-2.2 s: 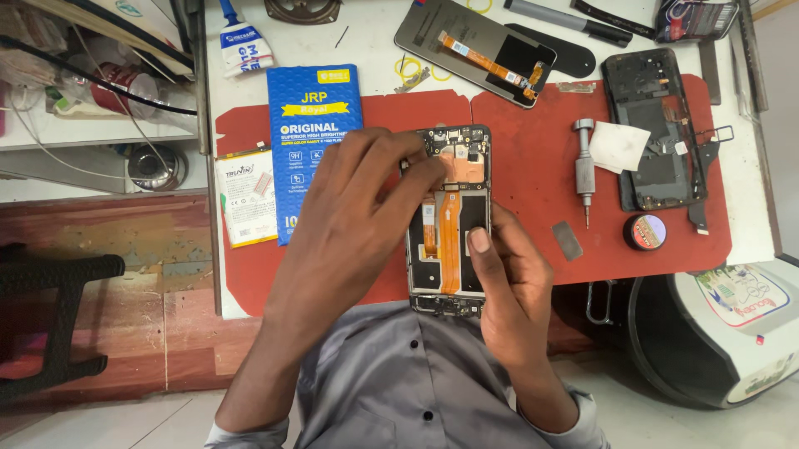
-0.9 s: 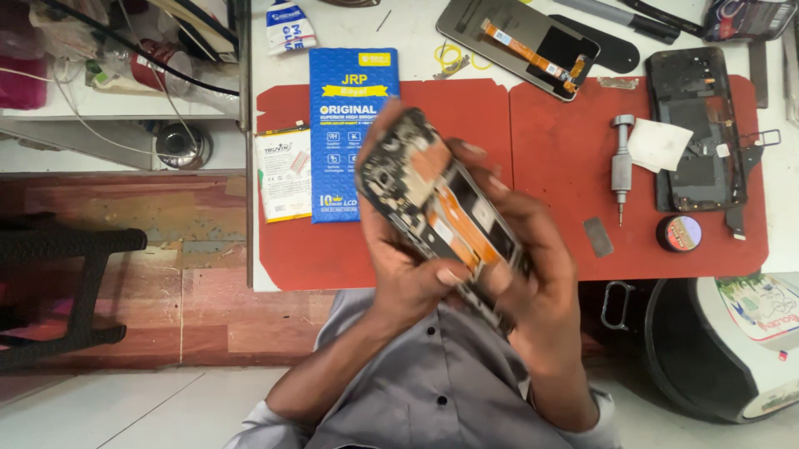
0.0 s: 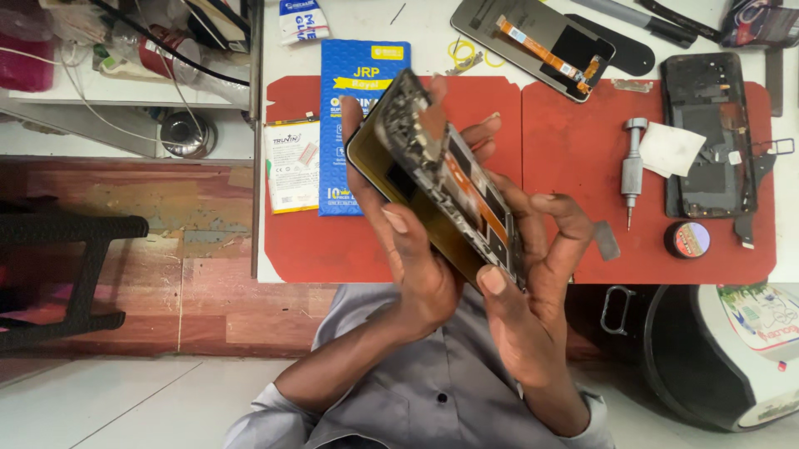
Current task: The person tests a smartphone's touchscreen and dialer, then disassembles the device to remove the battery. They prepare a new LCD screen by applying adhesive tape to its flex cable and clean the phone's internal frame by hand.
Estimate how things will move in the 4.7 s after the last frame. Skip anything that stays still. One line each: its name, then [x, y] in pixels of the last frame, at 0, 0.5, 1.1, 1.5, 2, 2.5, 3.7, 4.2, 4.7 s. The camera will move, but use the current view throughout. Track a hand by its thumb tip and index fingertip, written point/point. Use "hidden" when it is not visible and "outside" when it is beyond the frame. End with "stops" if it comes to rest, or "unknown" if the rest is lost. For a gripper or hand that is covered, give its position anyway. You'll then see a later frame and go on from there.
phone frame with circuit board: [454, 185] [478, 154] [695, 273] [550, 140] [553, 139] [545, 136] stops
yellow-backed LCD screen with flex cable: [402, 190] [416, 172] [415, 167] [250, 192] [292, 197] [316, 207] [429, 156] [463, 155] [451, 153]
left hand: [390, 218]/[349, 115] [363, 192]/[360, 122] [332, 175]/[346, 95] [153, 205]/[169, 131] [204, 169]/[254, 101] [236, 166]/[292, 112] [375, 128]/[411, 83] [432, 142]/[419, 83] [452, 241]/[424, 152]
right hand: [488, 269]/[538, 194] [481, 261]/[571, 219] [682, 361]/[705, 245] [509, 224]/[560, 134] [522, 183]/[603, 122] [410, 186]/[446, 137] [455, 263]/[480, 192] [457, 248]/[470, 205] [459, 238]/[494, 161]

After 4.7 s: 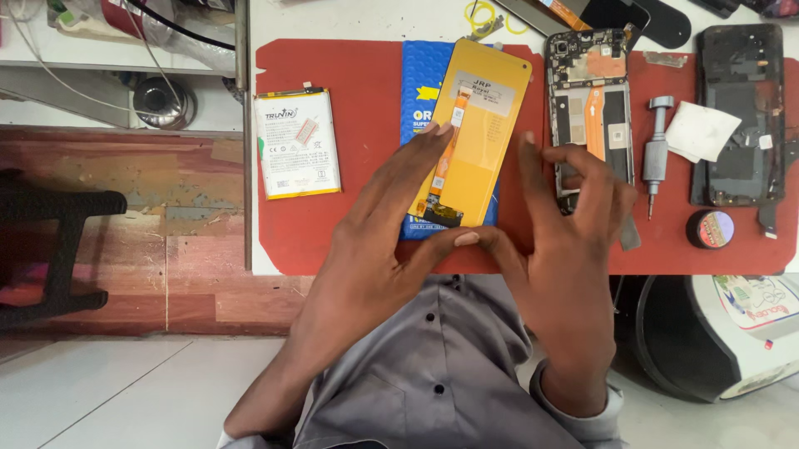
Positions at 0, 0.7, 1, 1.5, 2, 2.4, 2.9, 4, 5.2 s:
yellow-backed LCD screen with flex cable: [472, 135] [461, 132] [444, 129] [443, 130] [448, 136] stops
left hand: [468, 235]/[443, 133] [421, 218]/[408, 155] [421, 230]/[405, 158] [435, 244]/[417, 178] [444, 230]/[417, 159] [449, 236]/[417, 147] [449, 237]/[417, 148] [441, 232]/[405, 144] [439, 236]/[423, 200]
right hand: [473, 230]/[519, 145] [452, 239]/[467, 193] [472, 229]/[465, 197] [488, 226]/[486, 192] [493, 82]/[497, 44] [490, 76]/[501, 59] [490, 63]/[501, 65] [510, 76]/[507, 82] [651, 90]/[631, 94]

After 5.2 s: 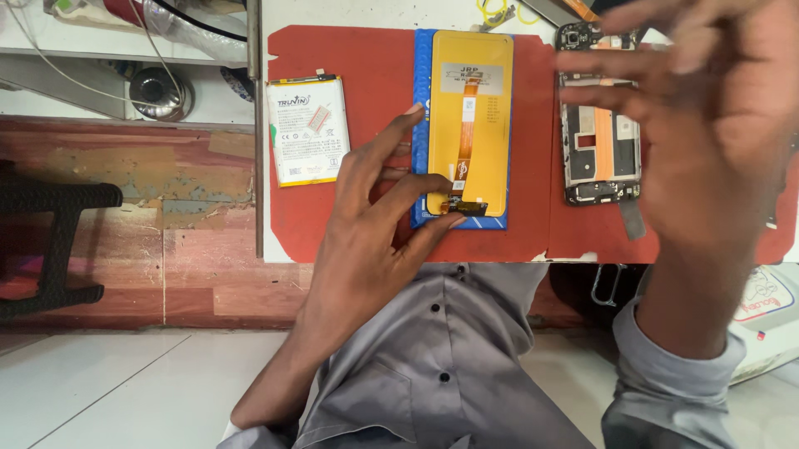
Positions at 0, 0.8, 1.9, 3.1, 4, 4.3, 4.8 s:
clear protective film: hidden [528, 171] [522, 207] [523, 204] [532, 202] stops
left hand: [459, 225]/[443, 189] [467, 236]/[488, 131] [529, 215]/[529, 136] [513, 199]/[533, 160] [499, 188]/[538, 144] [503, 193]/[532, 147] [510, 198]/[538, 160]
right hand: [682, 74]/[657, 80] [579, 230]/[593, 242] [579, 218]/[576, 216] [580, 192]/[579, 195] [580, 192]/[581, 189] [581, 203]/[564, 194] [571, 193]/[569, 189]

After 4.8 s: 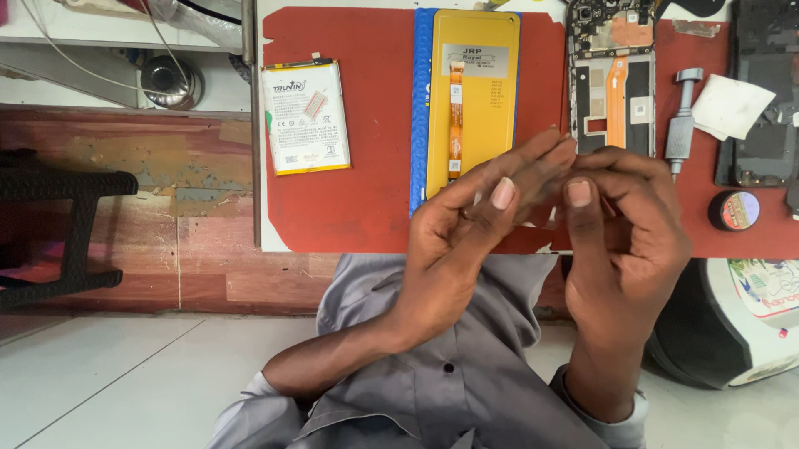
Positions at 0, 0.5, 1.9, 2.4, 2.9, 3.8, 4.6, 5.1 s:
clear protective film: [534, 196] [525, 185] [535, 182] [540, 180] [541, 177] hidden hidden hidden
left hand: [505, 189]/[538, 148] [529, 222]/[527, 147] [494, 184]/[491, 123] [502, 190]/[501, 194] [502, 186]/[493, 201] [462, 226]/[436, 175] [441, 269]/[449, 243] [437, 285]/[450, 260]
right hand: [574, 183]/[572, 179] [586, 177]/[586, 174] [571, 192]/[571, 177] [585, 192]/[582, 181] [577, 197]/[575, 211] [754, 292]/[753, 285] [701, 253]/[736, 272] [740, 268]/[745, 265]

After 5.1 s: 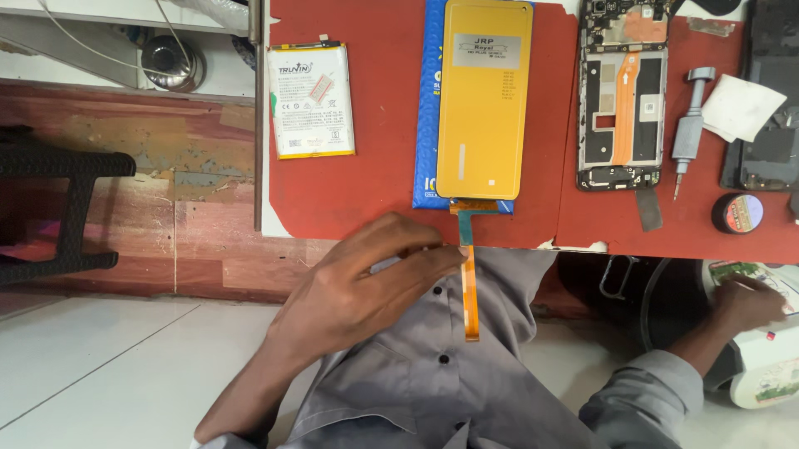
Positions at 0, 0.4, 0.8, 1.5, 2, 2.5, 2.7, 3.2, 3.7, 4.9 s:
left hand: [442, 277]/[457, 253] [453, 271]/[452, 248] [464, 267]/[465, 216] [435, 252]/[449, 225] [437, 262]/[452, 238] [430, 260]/[458, 232] [429, 256]/[456, 229] [428, 255]/[452, 231] [433, 253]/[451, 232] [428, 256]/[446, 235]

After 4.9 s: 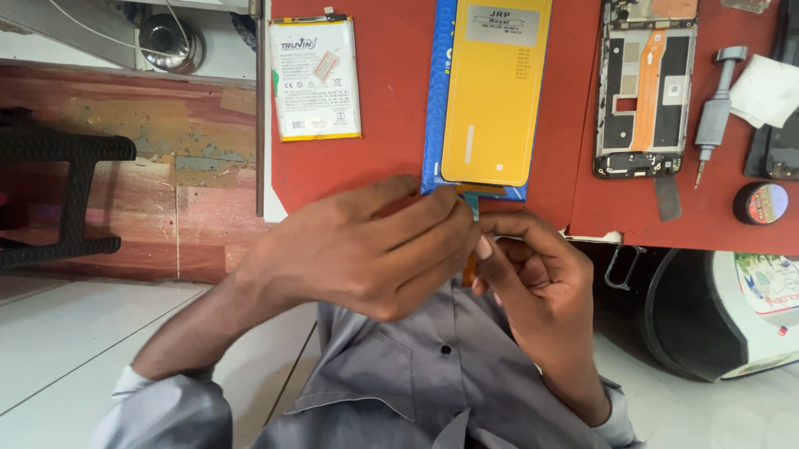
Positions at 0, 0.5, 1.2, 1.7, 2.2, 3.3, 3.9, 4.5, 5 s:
blue adhesive backing strip: [473, 205] [477, 208] [477, 200] [478, 199] [478, 198] [487, 161] [713, 402] [570, 301] [576, 288]
left hand: [431, 242]/[450, 221] [432, 234]/[452, 215] [433, 248]/[454, 215] [462, 230]/[467, 207] [443, 227]/[465, 206] [472, 152]/[480, 130] [620, 370]/[660, 344] [445, 256]/[464, 238] [459, 240]/[471, 207]
right hand: [478, 247]/[472, 227] [482, 247]/[475, 228] [482, 246]/[474, 225] [478, 245]/[475, 229] [477, 247]/[476, 226] [471, 248]/[472, 234] [462, 241]/[460, 231] [469, 247]/[461, 231] [494, 199]/[505, 175]

